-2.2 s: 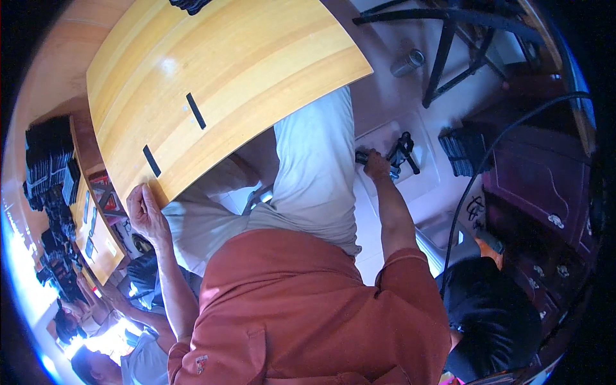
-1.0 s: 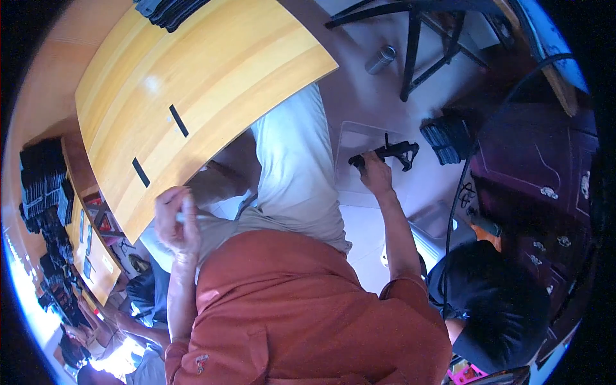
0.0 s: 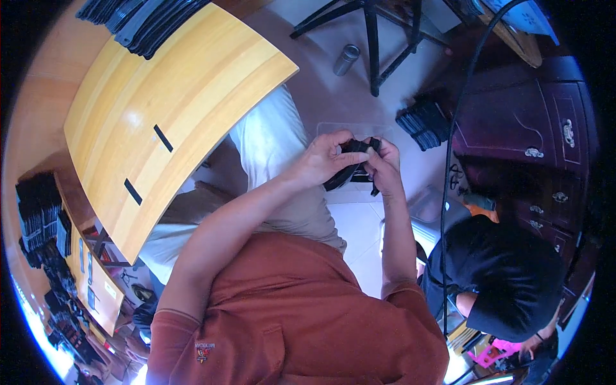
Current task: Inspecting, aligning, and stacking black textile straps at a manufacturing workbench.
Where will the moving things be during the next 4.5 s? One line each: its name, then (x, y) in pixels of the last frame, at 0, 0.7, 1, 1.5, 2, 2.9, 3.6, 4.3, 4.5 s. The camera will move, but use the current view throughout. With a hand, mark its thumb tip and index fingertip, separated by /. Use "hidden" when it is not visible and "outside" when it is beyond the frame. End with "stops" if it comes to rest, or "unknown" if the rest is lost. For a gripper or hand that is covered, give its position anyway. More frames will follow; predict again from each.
stack of dark gray straps with white logo: (346, 162) (358, 153) (348, 165) (339, 179) (338, 186) (339, 192) (342, 192) (339, 193) (338, 196)
tangled bunch of black straps: (368, 168) (380, 156) (373, 152) (378, 168) (356, 186) (359, 197) (352, 210) (383, 167) (379, 166)
left hand: (365, 159)/(356, 154) (348, 161)/(334, 153) (344, 156)/(332, 149) (346, 154)/(332, 151) (348, 156)/(343, 151) (349, 157)/(343, 156) (354, 145)/(345, 138) (355, 147)/(347, 142) (347, 141)/(344, 146)
right hand: (364, 151)/(362, 150) (406, 143)/(400, 147) (419, 161)/(414, 168) (433, 144)/(427, 151) (332, 174)/(340, 132) (341, 175)/(336, 145) (346, 172)/(345, 133) (397, 143)/(401, 134) (394, 143)/(399, 143)

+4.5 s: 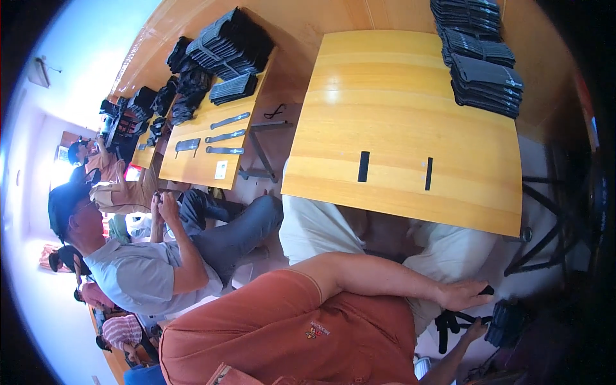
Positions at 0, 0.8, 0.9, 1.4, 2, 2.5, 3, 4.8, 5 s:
stack of dark gray straps with white logo: (447, 320) (461, 267) (453, 262) (454, 263) (446, 272) (447, 264) (421, 208) (380, 222) (375, 222)
tangled bunch of black straps: (462, 321) (455, 265) (450, 271) (507, 304) (484, 300) (465, 306) (473, 329) hidden hidden
left hand: (488, 299)/(479, 296) (466, 184)/(472, 209) (457, 176)/(466, 203) (464, 174)/(469, 203) (469, 190)/(469, 217) (457, 175)/(460, 202) (400, 125)/(415, 149) (376, 162)/(383, 181) (373, 166)/(380, 182)
right hand: (480, 316)/(481, 319) (466, 316)/(462, 322) (470, 315)/(463, 324) (447, 317)/(477, 285) (415, 322)/(441, 290) (435, 318)/(450, 327) (492, 332)/(495, 336) (471, 281)/(472, 280) (487, 278)/(487, 274)

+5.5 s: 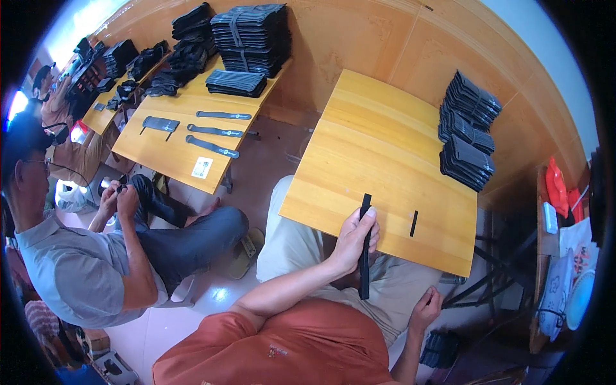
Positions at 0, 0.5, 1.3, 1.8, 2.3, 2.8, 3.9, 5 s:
stack of dark gray straps with white logo: (364, 254) (361, 254) (363, 257) (357, 258) (359, 242) (355, 232) (366, 251) (373, 264)
left hand: (372, 208)/(373, 221) (371, 212)/(370, 222) (371, 214)/(370, 228) (353, 210)/(359, 227) (352, 204)/(370, 213) (353, 208)/(365, 217) (376, 231)/(382, 238) (380, 288)/(370, 280)
right hand: (430, 291)/(431, 288) (422, 286)/(425, 281) (414, 285)/(419, 280) (349, 290)/(357, 280) (355, 276)/(362, 267) (423, 243)/(428, 232) (420, 242)/(427, 232) (391, 286)/(398, 267)

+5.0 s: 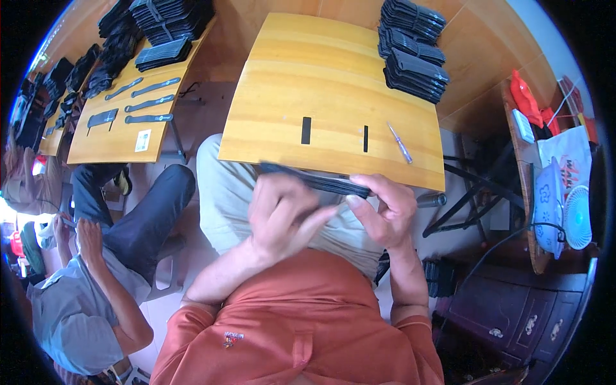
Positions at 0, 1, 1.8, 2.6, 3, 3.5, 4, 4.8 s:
stack of dark gray straps with white logo: (316, 180) (262, 142) (269, 148) (269, 148) (268, 154) (271, 155) (276, 144) (301, 179)
small screwdriver with clear handle: (400, 143) (393, 134) (331, 168) (330, 163) (329, 164) (331, 166) hidden hidden
left hand: (332, 206)/(315, 197) (305, 161)/(306, 150) (317, 168)/(316, 153) (317, 164)/(316, 149) (316, 166)/(314, 152) (317, 171)/(319, 158) (320, 171)/(322, 160) (310, 230)/(317, 218)
right hand: (345, 202)/(349, 179) (393, 140)/(395, 135) (337, 180)/(333, 166) (336, 176)/(333, 164) (337, 178)/(333, 164) (335, 176)/(331, 162) (340, 183)/(331, 162) (335, 225)/(322, 223)

